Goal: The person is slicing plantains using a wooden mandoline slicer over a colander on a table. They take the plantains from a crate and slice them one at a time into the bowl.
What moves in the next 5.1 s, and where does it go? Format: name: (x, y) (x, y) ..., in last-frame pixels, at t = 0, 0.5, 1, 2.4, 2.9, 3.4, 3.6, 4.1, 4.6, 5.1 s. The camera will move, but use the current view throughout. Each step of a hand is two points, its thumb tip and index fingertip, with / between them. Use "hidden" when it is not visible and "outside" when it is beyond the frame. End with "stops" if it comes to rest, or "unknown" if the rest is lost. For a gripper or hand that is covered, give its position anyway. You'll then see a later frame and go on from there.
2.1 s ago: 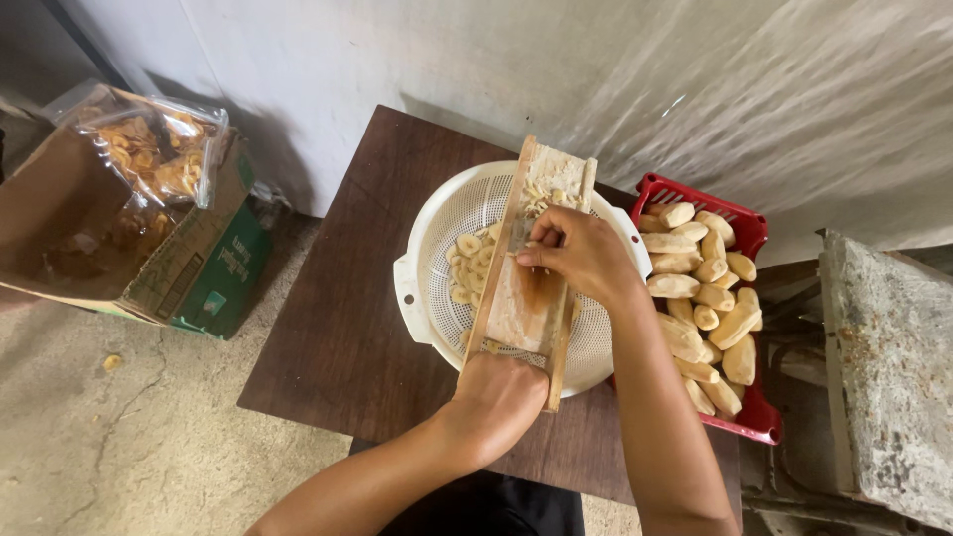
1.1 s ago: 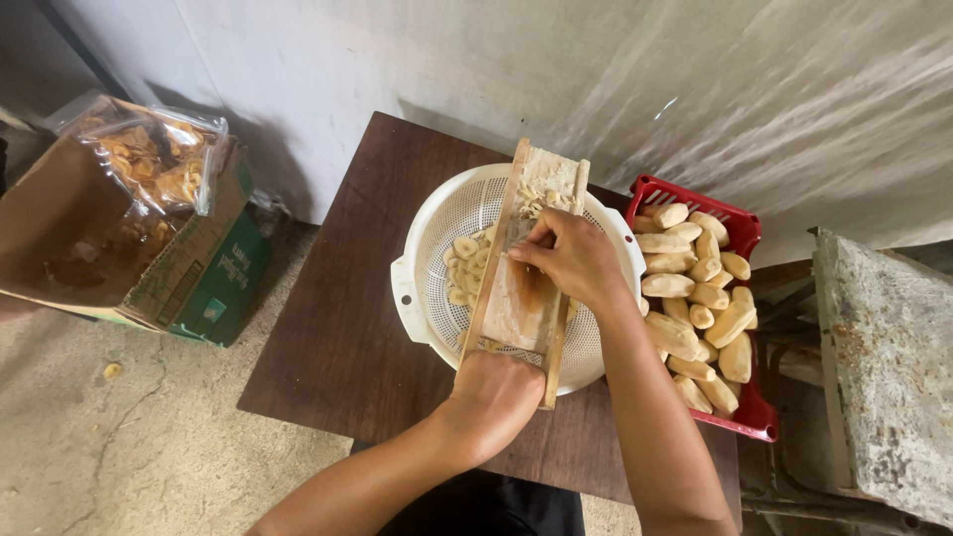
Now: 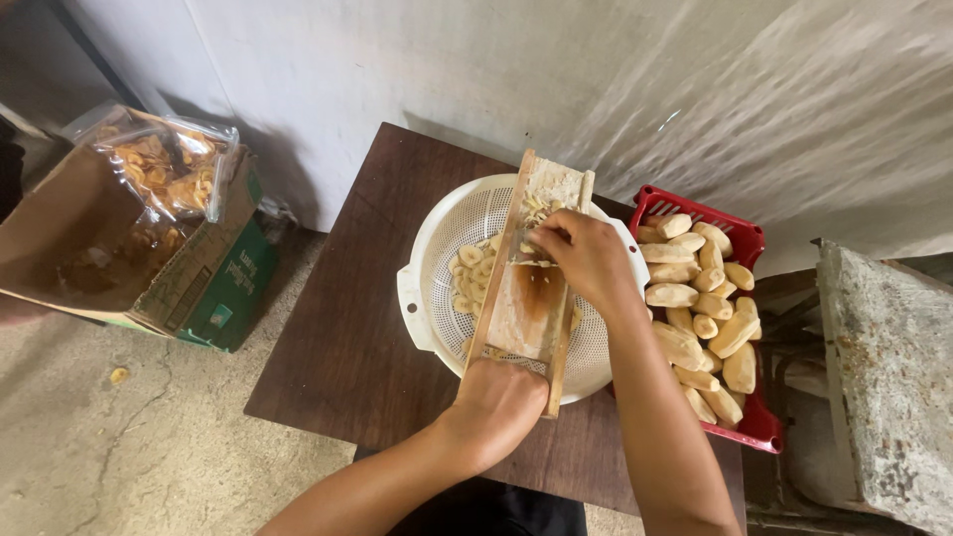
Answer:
right hand: (531, 242)/(541, 241) (548, 263)/(546, 254) (553, 265)/(553, 262) (551, 216)/(559, 213) (546, 262)/(549, 251) (555, 248)/(556, 241) (563, 226)/(559, 212) (564, 210)/(562, 198) (564, 210)/(555, 200) (658, 308)/(639, 299)

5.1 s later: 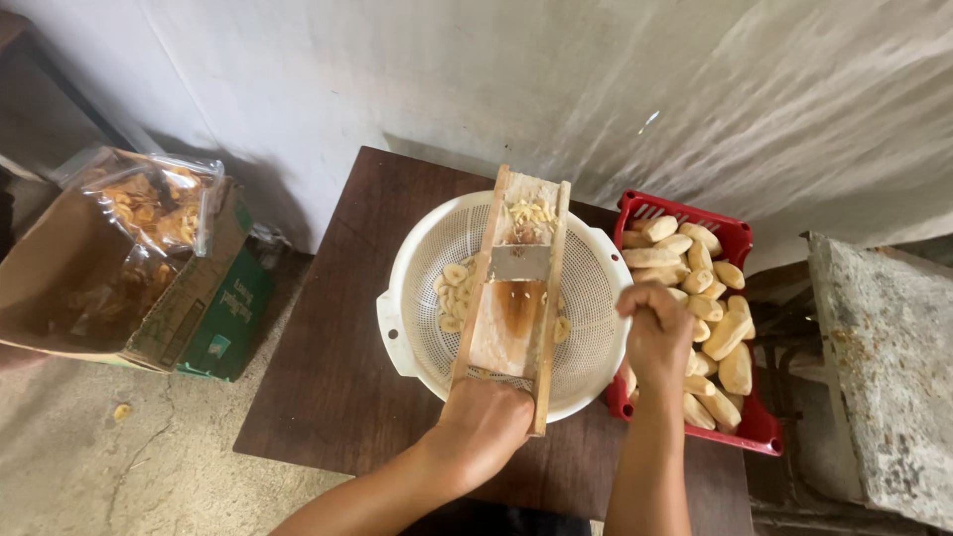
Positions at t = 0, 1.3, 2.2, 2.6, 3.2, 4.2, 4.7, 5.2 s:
peeled plantain: (652, 258) (614, 214) (567, 172) (575, 190) (622, 291) (568, 261) (540, 271) (531, 251)
left hand: (524, 426)/(513, 429) (524, 419)/(510, 417) (512, 419)/(508, 426) (505, 416)/(503, 424) (520, 411)/(516, 417) (527, 403)/(523, 410) (526, 407)/(522, 412) (519, 413)/(517, 415)
right hand: (645, 311)/(624, 304) (610, 225)/(625, 200) (561, 181)/(565, 155) (575, 196)/(573, 179) (630, 282)/(632, 270) (550, 238)/(570, 248) (540, 210)/(537, 257) (528, 199)/(522, 241)

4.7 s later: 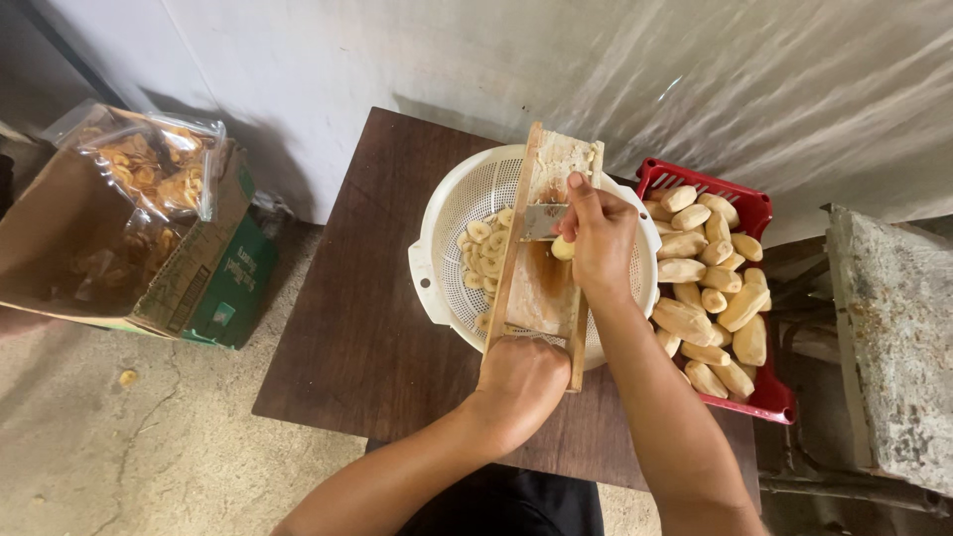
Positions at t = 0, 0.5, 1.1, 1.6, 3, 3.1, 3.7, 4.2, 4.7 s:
peeled plantain: (572, 238) (561, 219) (551, 222) (544, 224) (553, 217) (554, 216) (588, 244) (574, 217) (570, 255)
right hand: (575, 176)/(568, 224) (560, 166)/(551, 209) (545, 196)/(558, 225) (538, 147)/(554, 187) (545, 137)/(550, 171) (556, 145)/(553, 186) (571, 258)/(581, 240) (561, 222)/(570, 211) (561, 254)/(570, 237)

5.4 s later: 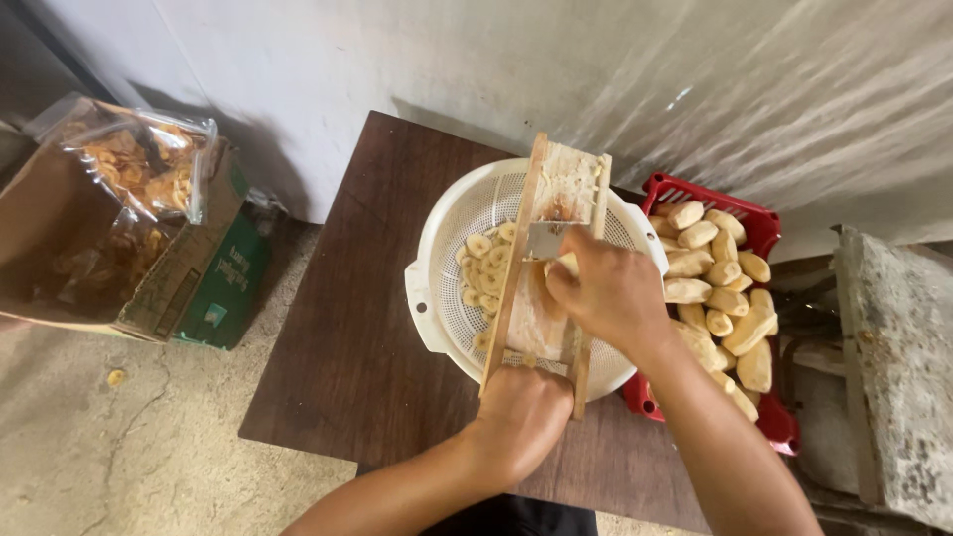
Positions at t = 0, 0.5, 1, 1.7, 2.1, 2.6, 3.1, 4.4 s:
peeled plantain: (567, 265) (571, 231) (561, 223) (564, 214) (567, 272) (570, 236) (564, 210) hidden
right hand: (554, 267)/(565, 251) (557, 227)/(573, 218) (551, 220)/(566, 212) (555, 220)/(570, 209) (560, 269)/(573, 258) (564, 227)/(578, 215) (554, 207)/(569, 197) (549, 249)/(563, 232)

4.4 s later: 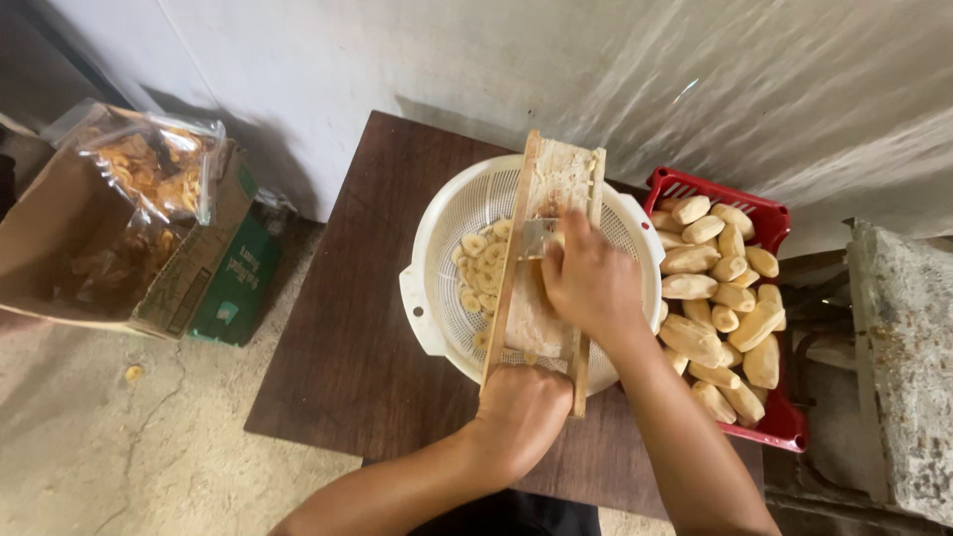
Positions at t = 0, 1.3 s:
right hand: (551, 250)/(565, 233) (562, 280)/(572, 264)

